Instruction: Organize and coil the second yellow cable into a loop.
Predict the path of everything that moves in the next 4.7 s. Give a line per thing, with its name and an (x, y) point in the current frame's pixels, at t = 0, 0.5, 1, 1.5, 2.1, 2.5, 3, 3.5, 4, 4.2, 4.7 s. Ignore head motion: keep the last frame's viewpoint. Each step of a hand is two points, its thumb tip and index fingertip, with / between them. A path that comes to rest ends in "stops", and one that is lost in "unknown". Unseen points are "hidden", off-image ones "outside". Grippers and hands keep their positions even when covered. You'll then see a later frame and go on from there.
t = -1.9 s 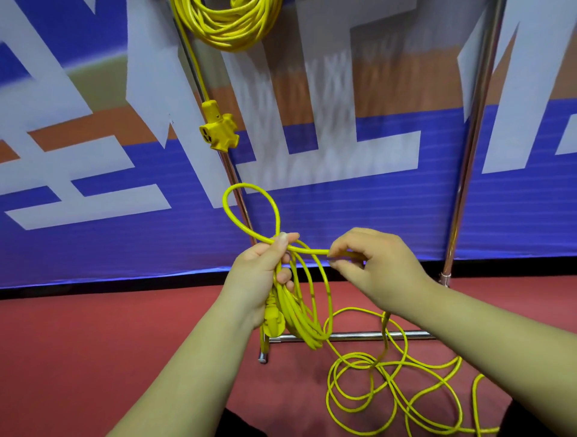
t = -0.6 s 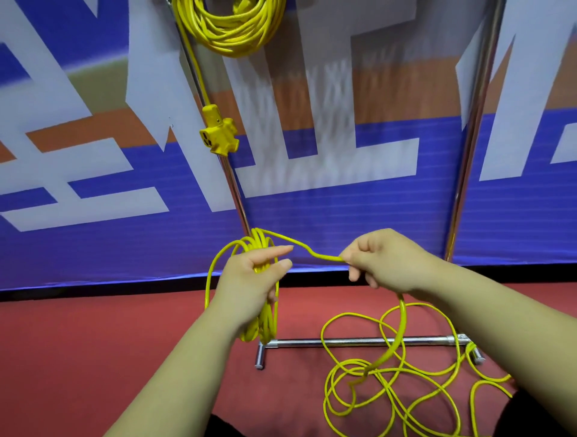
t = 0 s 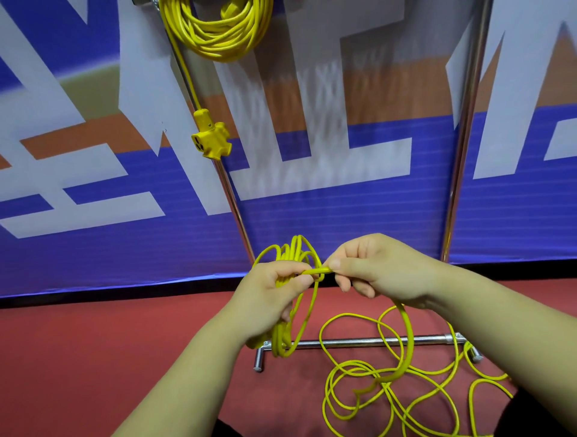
yellow extension cable: (284, 329) (264, 314) (267, 304) (258, 304) (278, 308) (269, 308) (259, 289) (300, 317) (311, 318) (281, 300) (262, 328)
left hand: (307, 275)/(316, 273) (270, 250)/(277, 250) (250, 251)/(256, 237) (250, 253)/(257, 241) (292, 257)/(294, 258) (283, 248)/(284, 249) (231, 245)/(232, 229) (303, 268)/(302, 244) (327, 278)/(319, 236) (281, 247)/(267, 213) (284, 293)/(289, 260)
right hand: (328, 261)/(331, 280) (334, 261)/(329, 251) (354, 264)/(350, 266) (339, 265)/(337, 272) (344, 249)/(337, 244) (341, 234)/(336, 229) (349, 318)/(349, 323) (320, 260)/(313, 260) (335, 243)/(350, 244) (342, 255)/(342, 252) (334, 230)/(332, 234)

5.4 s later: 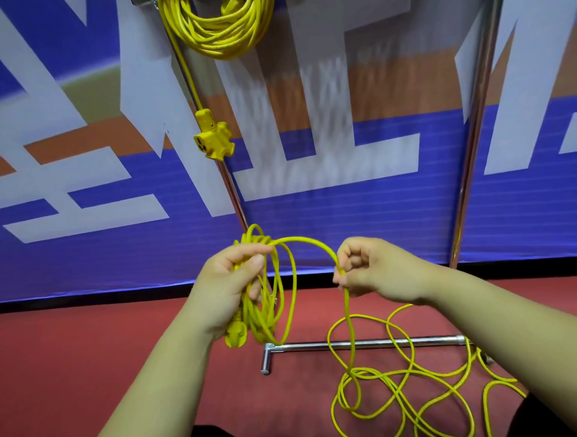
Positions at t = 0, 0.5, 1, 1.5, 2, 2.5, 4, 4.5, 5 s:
yellow extension cable: (257, 315) (308, 351) (299, 320) (250, 301) (222, 309) (255, 330) (308, 322) (314, 315) (272, 314)
left hand: (262, 258)/(273, 250) (347, 308)/(350, 291) (314, 256)/(320, 268) (223, 228)/(235, 227) (192, 240)/(197, 248) (255, 269)/(266, 258) (316, 278)/(320, 249) (332, 272)/(332, 238) (282, 266)/(286, 240)
right hand: (340, 281)/(344, 271) (331, 246)/(333, 233) (350, 273)/(361, 262) (319, 315)/(328, 308) (306, 283)/(305, 281) (374, 265)/(372, 273) (329, 254)/(353, 239) (352, 246)/(379, 241) (347, 247)/(345, 246)

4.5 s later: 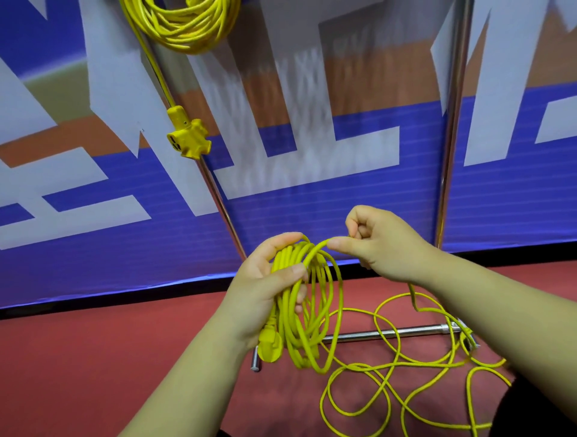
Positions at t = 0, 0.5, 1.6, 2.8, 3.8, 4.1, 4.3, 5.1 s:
yellow extension cable: (290, 315) (248, 316) (258, 348) (215, 294) (232, 308) (235, 301) (232, 307) (250, 324)
left hand: (306, 271)/(307, 237) (255, 268)/(262, 240) (297, 298)/(305, 290) (161, 222)/(174, 223) (207, 249)/(212, 237) (214, 247)/(215, 237) (228, 253)/(232, 245) (276, 276)/(277, 254)
right hand: (328, 243)/(356, 237) (323, 245)/(322, 243) (314, 242)/(315, 230) (311, 310)/(317, 288) (344, 318)/(340, 324) (319, 340)/(305, 343) (305, 294)/(294, 295) (319, 256)/(310, 264)

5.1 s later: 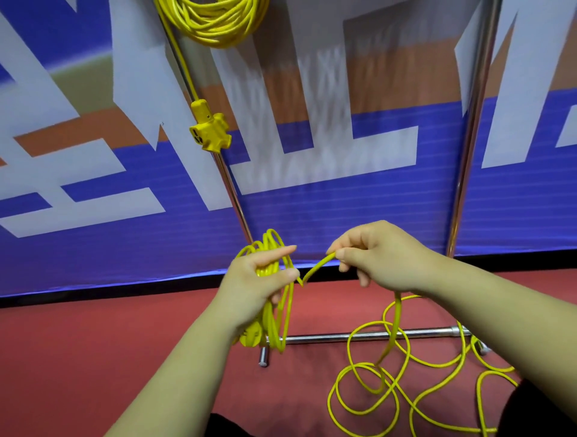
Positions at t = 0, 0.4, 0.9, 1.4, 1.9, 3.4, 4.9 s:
yellow extension cable: (270, 315) (283, 306) (264, 294) (274, 299) (316, 321) (310, 344) (237, 334)
left hand: (297, 269)/(298, 247) (294, 245)/(297, 245) (245, 249)/(245, 234) (274, 255)/(277, 235) (341, 280)/(328, 233) (354, 305)/(357, 294) (255, 275)/(259, 263)
right hand: (341, 251)/(332, 258) (334, 258)/(323, 244) (350, 255)/(345, 256) (317, 297)/(316, 303) (336, 240)/(356, 229) (334, 225)/(333, 213) (343, 245)/(332, 244)

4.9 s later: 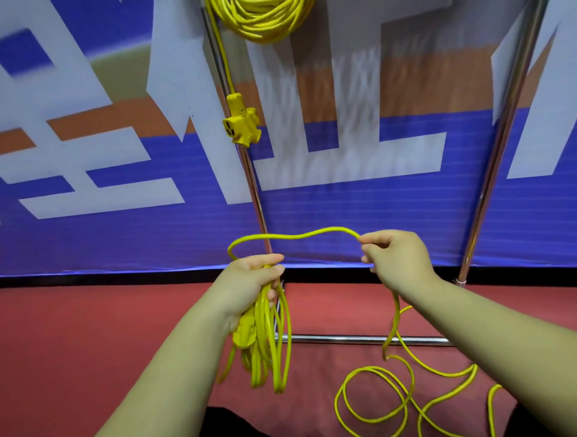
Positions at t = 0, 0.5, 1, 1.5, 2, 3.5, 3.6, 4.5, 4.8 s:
yellow extension cable: (261, 324) (268, 285) (296, 287) (344, 305) (301, 290) (296, 311) (290, 319) (331, 337) (338, 315)
left hand: (282, 268)/(286, 256) (251, 238)/(254, 215) (294, 244)/(296, 225) (372, 273)/(359, 235) (308, 246)/(304, 214) (321, 247)/(317, 226) (318, 274)/(322, 239) (366, 292)/(371, 283) (355, 254)/(362, 261)
right hand: (369, 245)/(359, 243) (369, 340)/(359, 352) (342, 285)/(334, 280) (365, 249)/(405, 233) (382, 254)/(391, 249) (381, 263)/(394, 257) (382, 244)/(395, 239) (368, 220)/(371, 208) (384, 226)/(392, 195)

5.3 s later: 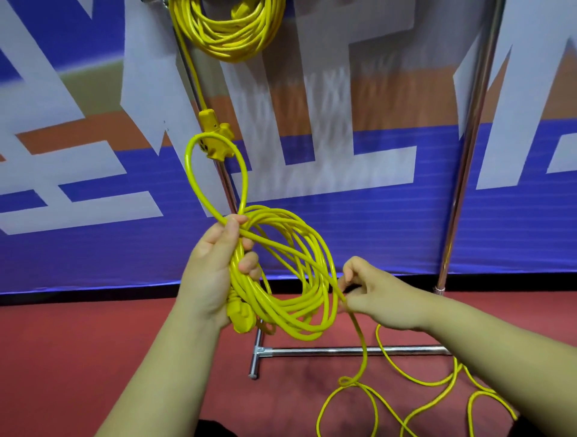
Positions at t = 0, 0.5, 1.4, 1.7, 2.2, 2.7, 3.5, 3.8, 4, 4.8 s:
yellow extension cable: (266, 302) (235, 307) (236, 296) (250, 304) (305, 333) (264, 306) (294, 350) (298, 324) (276, 308) (236, 327)
left hand: (235, 220)/(247, 221) (206, 237)/(214, 229) (210, 245)/(207, 228) (256, 264)/(256, 249) (329, 300)/(329, 260) (259, 248)/(260, 217) (327, 306)/(333, 296) (314, 261)/(319, 264) (269, 235)/(281, 236) (241, 267)/(239, 251)
right hand: (344, 307)/(349, 286) (327, 262)/(329, 263) (341, 358)/(326, 357) (305, 314)/(290, 306) (327, 277)/(363, 252) (362, 295)/(375, 284) (331, 245)/(337, 233) (345, 258)/(358, 248) (344, 319)/(349, 293) (353, 257)/(356, 256)

